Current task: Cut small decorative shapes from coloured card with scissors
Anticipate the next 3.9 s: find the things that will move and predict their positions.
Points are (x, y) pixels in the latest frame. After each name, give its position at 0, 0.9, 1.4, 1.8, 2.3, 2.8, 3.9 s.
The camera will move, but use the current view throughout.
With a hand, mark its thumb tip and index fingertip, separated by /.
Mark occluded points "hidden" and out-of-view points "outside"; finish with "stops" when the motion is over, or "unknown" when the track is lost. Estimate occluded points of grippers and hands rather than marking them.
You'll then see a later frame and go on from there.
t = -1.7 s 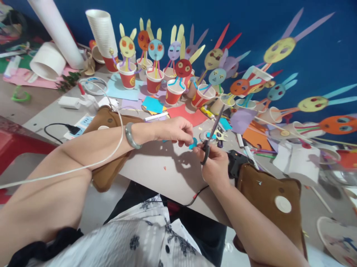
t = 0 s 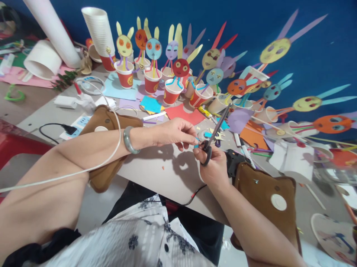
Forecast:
black-handled scissors: (212, 138) (217, 138) (199, 141) stops
small blue card piece: (197, 143) (200, 138) (200, 123) (199, 123) stops
left hand: (198, 143)/(196, 142) (200, 141)/(197, 143) (199, 126)/(195, 129) stops
right hand: (191, 148)/(198, 153) (196, 146)/(199, 149) (191, 157)/(187, 157) (190, 157)/(188, 159) (193, 156)/(190, 160) (193, 157)/(188, 161) (192, 154)/(192, 161)

